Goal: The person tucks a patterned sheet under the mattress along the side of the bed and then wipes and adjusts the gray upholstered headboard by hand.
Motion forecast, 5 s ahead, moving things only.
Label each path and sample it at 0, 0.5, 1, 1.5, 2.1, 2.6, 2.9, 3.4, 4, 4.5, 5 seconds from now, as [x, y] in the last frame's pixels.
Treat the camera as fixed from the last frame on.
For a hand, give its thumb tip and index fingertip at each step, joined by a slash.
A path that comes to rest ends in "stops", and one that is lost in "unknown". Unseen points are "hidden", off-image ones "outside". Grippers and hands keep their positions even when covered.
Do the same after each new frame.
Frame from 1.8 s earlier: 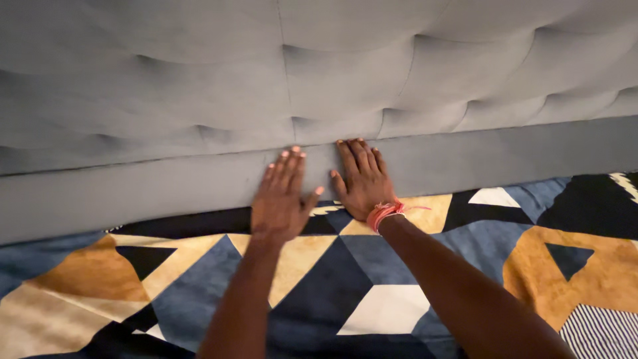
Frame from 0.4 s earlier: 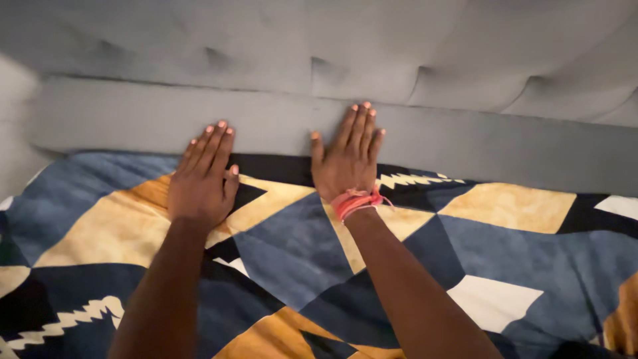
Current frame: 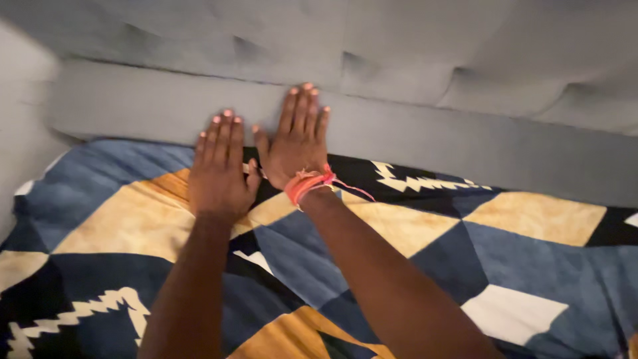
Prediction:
patterned bed sheet: [319, 264] [307, 255] [290, 265] [265, 264] [254, 262] [247, 263] [240, 271] [226, 273] [222, 268] stops
left hand: [252, 161]/[236, 118] [242, 155]/[217, 117] [208, 154]/[177, 119] [190, 153]/[151, 123] [202, 155]/[161, 120] [211, 152]/[152, 124] [178, 145]/[147, 118] [160, 144]/[119, 120] [155, 157]/[110, 124] [153, 154]/[102, 126] [161, 156]/[129, 130]
right hand: [260, 126]/[299, 88] [254, 122]/[298, 89] [282, 136]/[329, 103] [200, 128]/[233, 83] [171, 130]/[199, 86] [147, 124]/[181, 83] [195, 154]/[232, 115] [151, 144]/[178, 106] [160, 137]/[198, 100] [156, 139]/[194, 99] [88, 138]/[119, 95]

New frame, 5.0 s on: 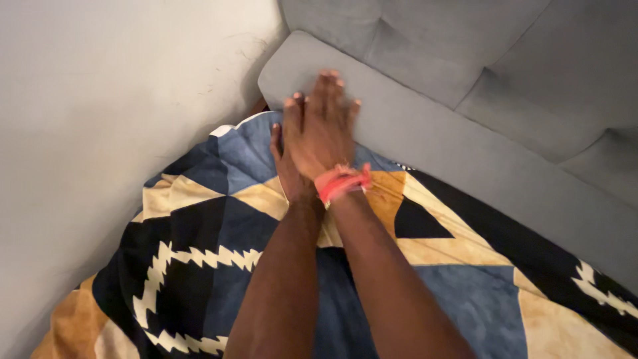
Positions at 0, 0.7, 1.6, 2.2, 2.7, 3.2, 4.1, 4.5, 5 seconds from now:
patterned bed sheet: [339, 274] [342, 271] [341, 262] [339, 259] [342, 257] [341, 261] [344, 255] [356, 255] outside
left hand: [329, 144]/[316, 110] [323, 137]/[304, 103] [328, 147]/[315, 124] [332, 149]/[314, 119] [330, 151]/[307, 120] [331, 149]/[314, 122] [326, 149]/[304, 105] [338, 147]/[307, 105] [321, 155]/[299, 110]
right hand: [292, 106]/[329, 77] [304, 111]/[346, 88] [246, 90]/[269, 55] [252, 82]/[274, 49] [262, 62]/[284, 37] [255, 103]/[282, 62] [315, 110]/[343, 81] [296, 108]/[308, 81] [539, 129]/[578, 49]

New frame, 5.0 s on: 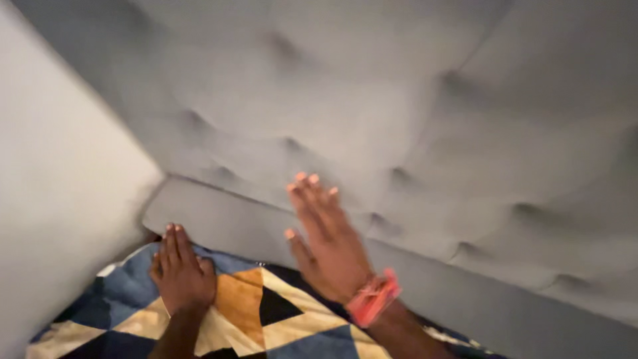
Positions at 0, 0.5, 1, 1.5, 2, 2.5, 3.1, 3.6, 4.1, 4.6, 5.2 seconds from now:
left hand: [201, 258]/[176, 227] [371, 81]/outside [545, 17]/outside unknown
right hand: [288, 234]/[291, 188] outside unknown

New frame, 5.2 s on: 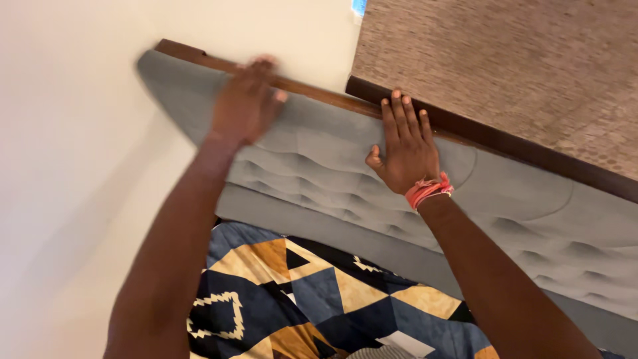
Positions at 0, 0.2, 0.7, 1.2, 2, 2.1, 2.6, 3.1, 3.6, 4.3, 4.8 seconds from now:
left hand: [282, 94]/[271, 62] [351, 144]/[353, 109] [331, 129]/[328, 98] [270, 83]/[259, 74] [219, 64]/[197, 41] [241, 71]/[202, 55] [229, 55]/[186, 44] [254, 57]/[220, 49] [262, 55]/[212, 39] [220, 51]/[177, 47] [250, 58]/[208, 54]

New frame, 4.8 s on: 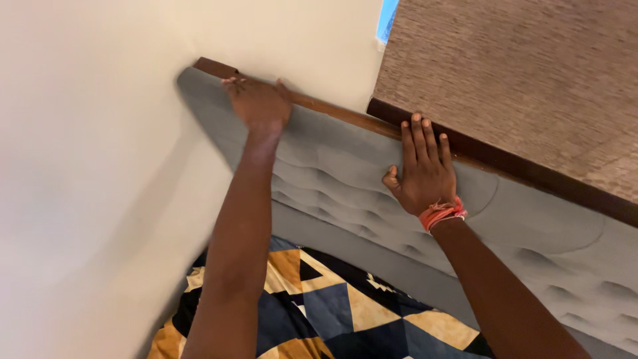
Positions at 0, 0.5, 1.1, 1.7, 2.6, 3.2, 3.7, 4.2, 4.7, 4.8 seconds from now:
left hand: [279, 78]/[241, 72] [285, 87]/[254, 81] [256, 66]/[224, 63] [331, 93]/[288, 82] [330, 95]/[308, 81] [333, 94]/[313, 82] [337, 98]/[309, 81] [339, 95]/[306, 81] [434, 172]/[440, 138] [432, 172]/[437, 143]
right hand: [394, 168]/[409, 122] [393, 167]/[409, 120] [395, 166]/[410, 121] [394, 167]/[409, 121] [357, 169]/[343, 123] [357, 166]/[368, 121] [375, 170]/[394, 131] [412, 175]/[429, 146] [456, 182]/[467, 160] [457, 181]/[468, 160]

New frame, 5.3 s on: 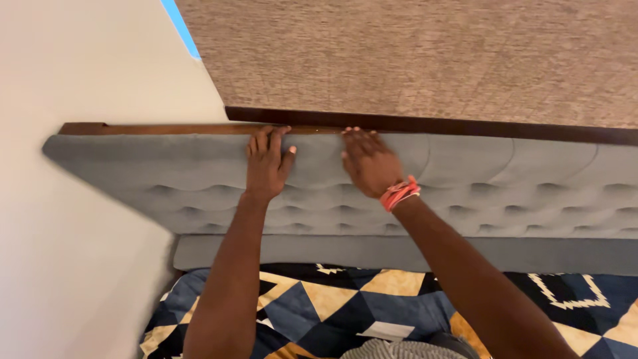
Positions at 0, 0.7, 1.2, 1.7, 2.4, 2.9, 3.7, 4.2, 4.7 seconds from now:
left hand: [293, 150]/[286, 128] [352, 156]/[353, 130] [399, 170]/[399, 136] [410, 168]/[410, 136] [418, 178]/[421, 142] [420, 182]/[428, 137] [419, 179]/[426, 136] [417, 179]/[423, 137] [332, 151]/[327, 129]
right hand: [343, 156]/[345, 129] [411, 165]/[418, 137] [474, 164]/[480, 138] [570, 159]/[578, 138] [584, 151]/[587, 135] [521, 159]/[521, 145] [502, 148]/[505, 134] [434, 154]/[435, 138] [436, 146]/[431, 138]

